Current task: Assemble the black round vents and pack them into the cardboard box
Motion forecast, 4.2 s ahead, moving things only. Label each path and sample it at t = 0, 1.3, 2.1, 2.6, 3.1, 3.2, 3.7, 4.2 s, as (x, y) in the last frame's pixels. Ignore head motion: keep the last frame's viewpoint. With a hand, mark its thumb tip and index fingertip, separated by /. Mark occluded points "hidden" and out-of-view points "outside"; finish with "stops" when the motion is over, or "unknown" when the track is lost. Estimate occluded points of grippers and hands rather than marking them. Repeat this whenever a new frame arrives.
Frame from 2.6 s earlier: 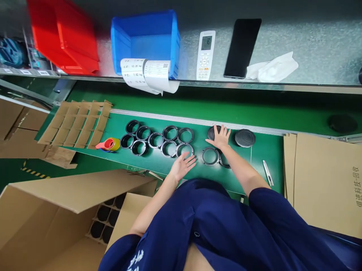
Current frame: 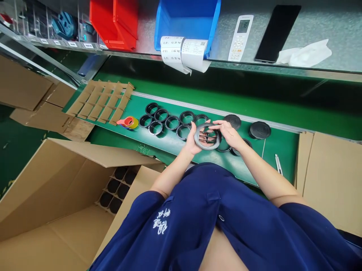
black round vent: (232, 122) (232, 122) (232, 122) (232, 122) (192, 164) (185, 171) (151, 161) (155, 156)
black round vent: (208, 136) (222, 140) (220, 140) (222, 141) (129, 188) (112, 199) (109, 222) (123, 216)
left hand: (193, 121)/(211, 122) (213, 146)/(212, 144) (217, 141)/(216, 134) (228, 149)/(223, 130) (140, 185)/(115, 192) (122, 193)/(101, 204) (113, 218)/(102, 225) (127, 215)/(120, 215)
right hand: (221, 125)/(209, 128) (228, 140)/(231, 130) (220, 135)/(223, 126) unknown

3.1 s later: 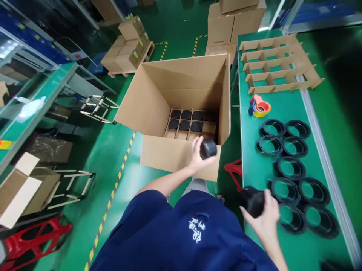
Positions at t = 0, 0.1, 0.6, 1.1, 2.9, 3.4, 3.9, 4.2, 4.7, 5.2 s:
black round vent: (238, 196) (225, 185) (211, 131) (216, 132) hidden hidden hidden hidden hidden (208, 127)
black round vent: outside outside outside outside outside outside outside outside (299, 264) (241, 189)
black round vent: (208, 148) (189, 130) (166, 126) (169, 132) hidden hidden hidden hidden hidden (170, 133)
left hand: (214, 159)/(202, 138) (196, 137)/(183, 124) (169, 130)/(163, 122) (172, 137)/(169, 129) unknown

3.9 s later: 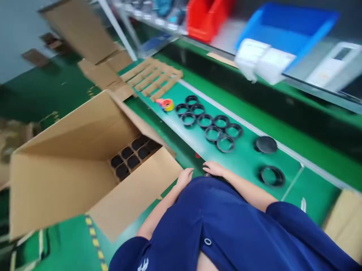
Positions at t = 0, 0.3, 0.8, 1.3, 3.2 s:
black round vent: (266, 145) (266, 145) (233, 151) (191, 159) (130, 166)
left hand: (194, 172)/(197, 170) (197, 165)/(199, 165) (207, 161)/(210, 161) (198, 171)/(193, 148) (144, 152)/(145, 151)
right hand: (203, 170)/(202, 167) (238, 157)/(236, 155) unknown

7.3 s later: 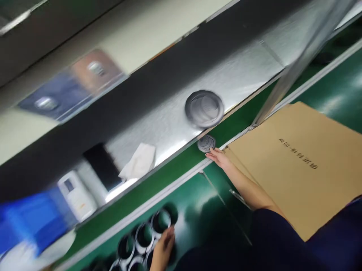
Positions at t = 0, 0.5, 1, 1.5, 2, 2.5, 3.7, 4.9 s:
black round vent: (206, 143) outside hidden hidden hidden hidden hidden outside
left hand: (182, 231)/(180, 228) outside/(127, 248) outside unknown
right hand: (209, 146)/(213, 149) outside outside outside outside unknown

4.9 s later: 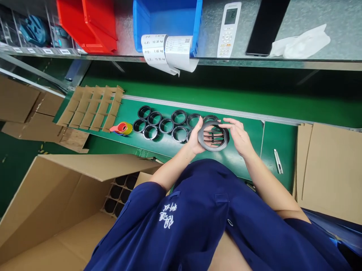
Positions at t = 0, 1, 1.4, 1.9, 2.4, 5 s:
black round vent: (213, 136) (209, 123) (210, 125) (192, 138) (167, 157) hidden
left hand: (201, 118)/(221, 123) (182, 142)/(192, 145) (182, 152)/(188, 153) (196, 150)/(195, 152) (178, 167)/(163, 148) (217, 143)/(221, 128)
right hand: (233, 128)/(220, 127) (206, 130)/(211, 114) (207, 122)/(212, 111) unknown

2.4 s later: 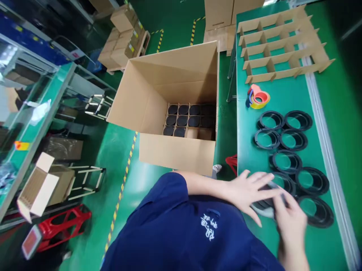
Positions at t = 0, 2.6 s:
left hand: (263, 224)/(282, 192) outside

